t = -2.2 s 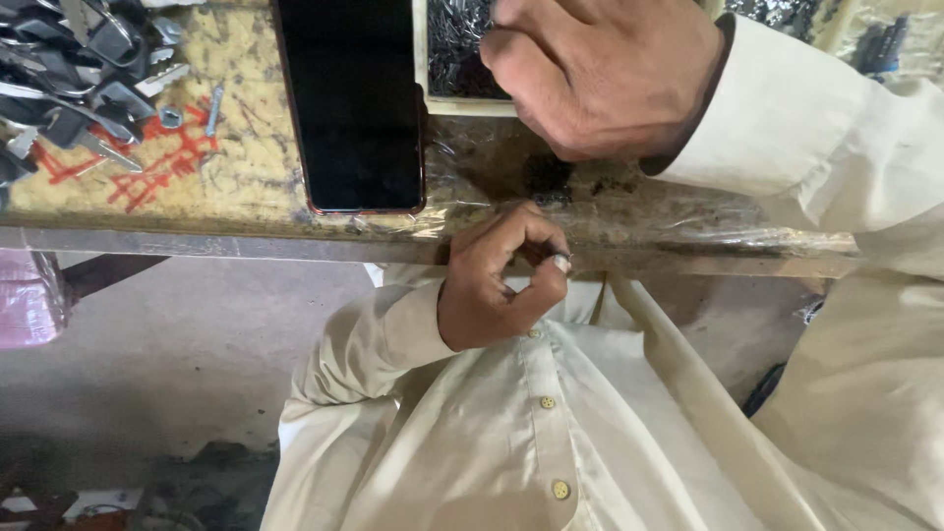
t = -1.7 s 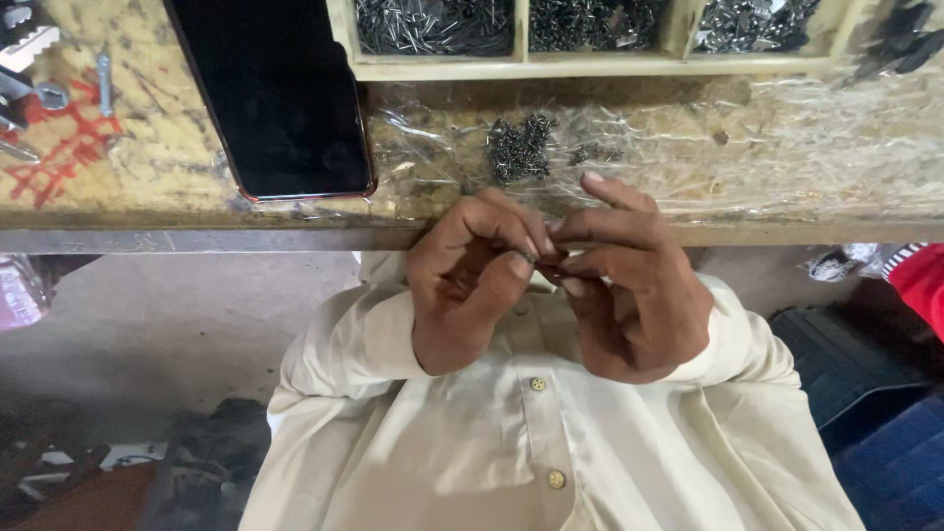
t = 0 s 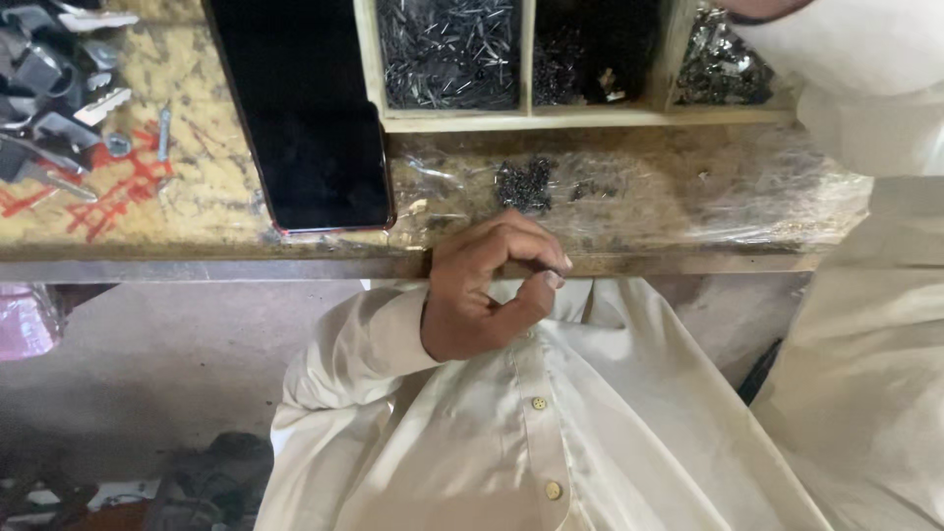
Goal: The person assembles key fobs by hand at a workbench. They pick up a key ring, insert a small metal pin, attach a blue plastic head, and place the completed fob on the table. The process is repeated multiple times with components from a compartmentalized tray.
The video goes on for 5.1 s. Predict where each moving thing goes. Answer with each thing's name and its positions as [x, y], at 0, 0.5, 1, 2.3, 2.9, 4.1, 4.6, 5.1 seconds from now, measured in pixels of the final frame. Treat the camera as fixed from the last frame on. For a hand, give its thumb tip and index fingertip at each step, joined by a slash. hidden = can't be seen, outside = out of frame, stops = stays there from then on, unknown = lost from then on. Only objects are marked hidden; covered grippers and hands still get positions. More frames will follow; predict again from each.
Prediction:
small metal lock core: [555, 274] [551, 265] [548, 279] [561, 337] hidden hidden hidden hidden
dark grey cylindrical housing: hidden hidden hidden [571, 346] hidden hidden [537, 273] [552, 290]
blue plastic head: hidden hidden hidden hidden hidden hidden [581, 275] [555, 289]
left hand: [546, 273]/[551, 261] [546, 270]/[549, 259] [544, 285]/[551, 273] [545, 345]/[538, 339] [577, 317]/[584, 287] [565, 297]/[571, 288] [543, 282]/[541, 273] [533, 305]/[531, 240]

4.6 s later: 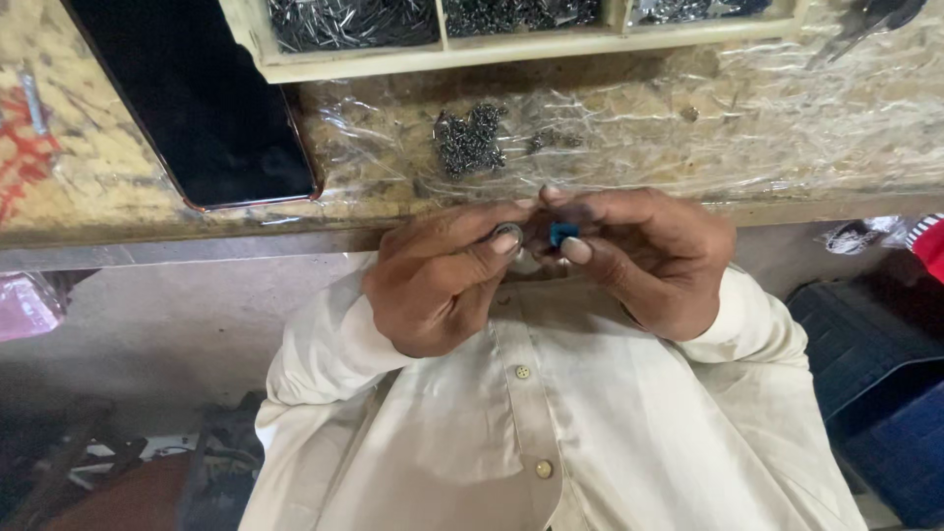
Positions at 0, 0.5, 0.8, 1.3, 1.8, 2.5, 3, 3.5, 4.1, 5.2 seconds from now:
dark grey cylindrical housing: [506, 235] [521, 254] [526, 289] [516, 293] [516, 270] [510, 284] hidden hidden hidden hidden
blue plastic head: [562, 233] [524, 253] [543, 300] [531, 297] [526, 265] hidden hidden hidden hidden hidden
key with black head: [870, 22] [870, 22] [791, 96] [682, 198] [595, 279] [522, 283] hidden hidden hidden hidden
left hand: [515, 244]/[508, 235] [509, 268]/[490, 199] [536, 312]/[533, 256] [524, 299]/[541, 265] [522, 269]/[532, 232] [499, 292]/[499, 256] [494, 267]/[493, 238] [522, 278]/[460, 162] [530, 293]/[514, 221] [543, 318]/[542, 247]
right hand: [593, 244]/[587, 203] [522, 261]/[527, 241] [569, 299]/[585, 296] [852, 92]/[882, 65] [616, 270]/[619, 246] [562, 286]/[541, 284] [534, 263]/[529, 251] [775, 12]/outside [706, 131]/[713, 122] [640, 212]/[642, 207]

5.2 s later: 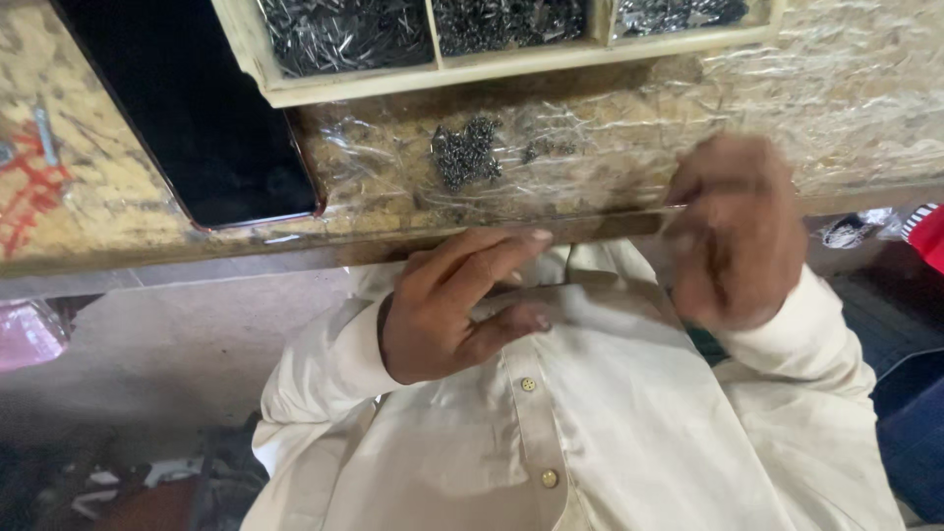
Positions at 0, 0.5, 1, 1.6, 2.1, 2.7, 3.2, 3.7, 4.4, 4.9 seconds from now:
small metal lock core: hidden hidden [490, 322] [494, 332] [484, 304] [494, 340] [483, 309] [498, 302] [487, 293] [490, 292]
left hand: [546, 322]/[541, 253] [513, 319]/[528, 300] [498, 329]/[503, 319] [482, 333]/[494, 329] [484, 311]/[491, 306] [478, 327]/[482, 316] [474, 304]/[480, 291] [486, 295]/[492, 286] [480, 288]/[487, 281] [481, 291]/[484, 280]
right hand: [636, 215]/[637, 210] [604, 228]/[604, 186] [598, 219]/[614, 176] [587, 208]/[583, 157] [642, 168]/[655, 155] [561, 211]/[557, 184] [610, 204]/[610, 171] [563, 233]/[567, 216] [594, 224]/[595, 211] [564, 246]/[545, 219]

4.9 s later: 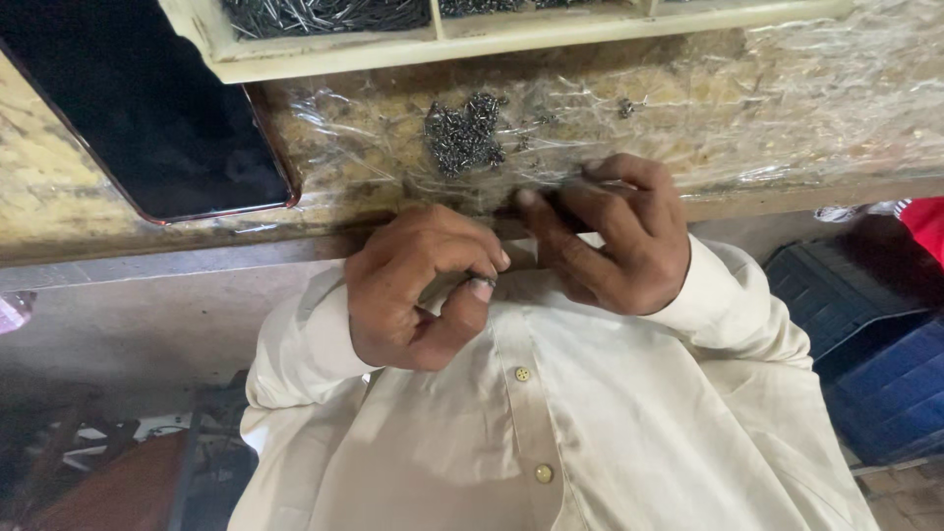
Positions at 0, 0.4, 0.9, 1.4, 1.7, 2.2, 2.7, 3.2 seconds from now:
small metal lock core: [485, 280] [469, 295] [489, 276] [481, 289] [530, 270] [553, 265] [557, 280] [504, 232]
left hand: [475, 278]/[479, 269] [469, 282]/[477, 274] [484, 276]/[488, 267] [481, 286]/[490, 274] [514, 275]/[512, 264] [543, 279]/[537, 263] [530, 288]/[524, 272] [498, 241]/[497, 221]
right hand: [563, 226]/[545, 198] [614, 187]/[633, 189] [609, 172]/[616, 159] [595, 247]/[596, 245] [576, 258]/[574, 257] [580, 269]/[583, 255] [575, 274]/[580, 262] unknown

